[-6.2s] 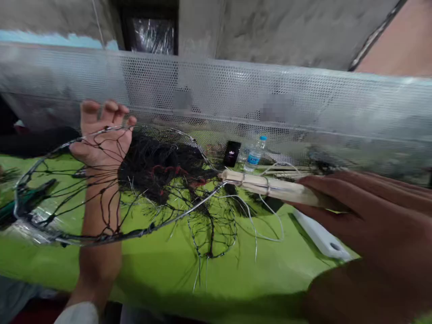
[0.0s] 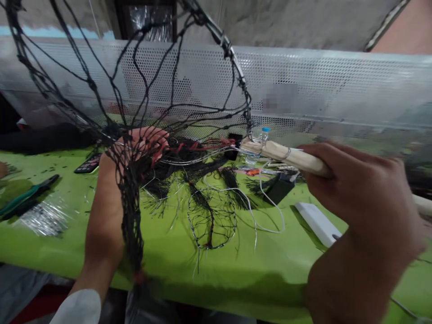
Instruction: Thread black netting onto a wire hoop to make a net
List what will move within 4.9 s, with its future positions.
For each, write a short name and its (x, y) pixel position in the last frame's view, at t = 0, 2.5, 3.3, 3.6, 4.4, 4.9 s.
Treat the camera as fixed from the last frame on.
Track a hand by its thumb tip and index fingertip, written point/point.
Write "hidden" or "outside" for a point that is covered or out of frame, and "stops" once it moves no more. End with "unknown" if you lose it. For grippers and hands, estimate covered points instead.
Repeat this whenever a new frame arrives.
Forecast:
hoop net with wooden handle: (243, 144) hidden (317, 104) stops
wire hoop with black netting: (212, 220) (212, 220) (214, 219) (214, 204) (210, 212) (207, 193)
left hand: (144, 139)/(160, 134) (177, 228)/(201, 200) (210, 188)/(209, 182) (212, 161)/(213, 170) (207, 156)/(202, 170) (196, 145)/(191, 162)

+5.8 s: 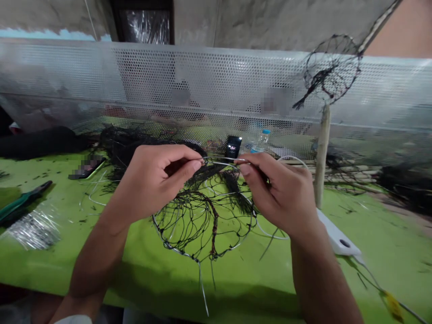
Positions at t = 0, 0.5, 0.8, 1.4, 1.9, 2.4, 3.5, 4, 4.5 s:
wire hoop with black netting: (205, 212) (201, 216) (202, 215) (214, 198) (218, 202) (210, 204) (199, 216) (201, 253) (193, 227)
left hand: (199, 162)/(201, 168) (203, 161)/(206, 179) (202, 160)/(212, 178) (194, 163)/(197, 162) (194, 157)/(196, 160) (194, 151)/(193, 169) (208, 176)/(199, 190) (201, 173)/(200, 196) (187, 163)/(187, 183)
right hand: (242, 166)/(234, 167) (233, 176)/(220, 167) (232, 179)/(219, 173) (257, 161)/(244, 153) (261, 159)/(250, 152) (261, 170)/(246, 159) (224, 163)/(203, 171) (222, 169)/(208, 184) (257, 171)/(234, 156)

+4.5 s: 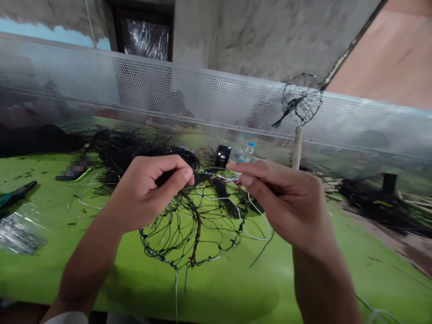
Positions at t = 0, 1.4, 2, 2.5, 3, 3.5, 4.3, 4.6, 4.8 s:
wire hoop with black netting: (193, 220) (194, 217) (185, 207) (184, 195) (185, 192) (181, 199) (188, 196) (189, 194) (193, 195)
left hand: (190, 168)/(189, 185) (199, 169)/(193, 187) (187, 153)/(183, 172) (181, 147)/(179, 163) (176, 147)/(184, 154) (184, 156)/(188, 166) (192, 160)/(194, 168) (185, 152)/(189, 159) (185, 150)/(190, 158)
right hand: (242, 176)/(227, 164) (219, 178)/(205, 172) (217, 173)/(202, 158) (222, 165)/(209, 152) (232, 172)/(221, 155) (235, 181)/(221, 165) (223, 174)/(209, 161) (219, 174)/(211, 152) (222, 169)/(215, 149)

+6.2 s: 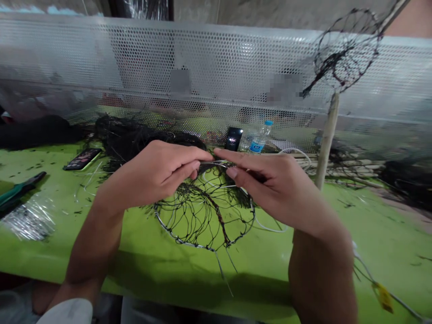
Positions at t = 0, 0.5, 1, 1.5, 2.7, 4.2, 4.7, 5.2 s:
wire hoop with black netting: (205, 206) (199, 201) (200, 209) (201, 210) (184, 201) (205, 195) (206, 202) (216, 195)
left hand: (198, 162)/(213, 165) (196, 153)/(200, 159) (213, 158)/(209, 168) (212, 161)/(207, 174) (187, 139)/(183, 152) (197, 137)/(199, 155) (201, 140)/(192, 164) (203, 141)/(216, 142)
right hand: (230, 171)/(212, 151) (244, 159)/(230, 155) (227, 162)/(213, 163) (232, 166)/(221, 166) (226, 152)/(216, 151) (234, 145)/(222, 156) (235, 152)/(226, 168) (249, 143)/(240, 163)

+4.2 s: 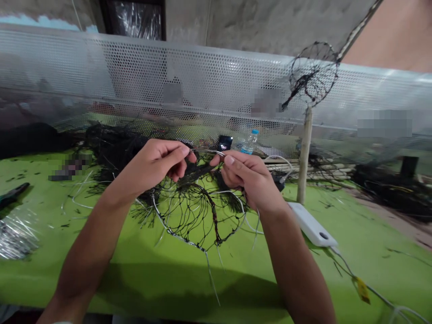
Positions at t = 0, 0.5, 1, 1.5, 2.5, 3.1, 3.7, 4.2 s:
wire hoop with black netting: (199, 201) (200, 208) (209, 201) (152, 161) (132, 168) (161, 213) (201, 216) (201, 216)
short piece of wire: hidden hidden hidden hidden hidden hidden (205, 157) (192, 162)
left hand: (191, 148)/(192, 163) (194, 150)/(186, 172) (195, 151)/(207, 152) (129, 110)/(138, 116) (111, 119)/(125, 125) (166, 155)/(174, 163) (198, 165)/(203, 162) (114, 155)/(110, 155)
right hand: (223, 154)/(213, 164) (224, 161)/(217, 175) (236, 153)/(229, 171) (196, 176)/(195, 184) (168, 208)/(165, 203) (204, 155)/(202, 159) (206, 162)/(207, 164) (195, 165)/(193, 164)

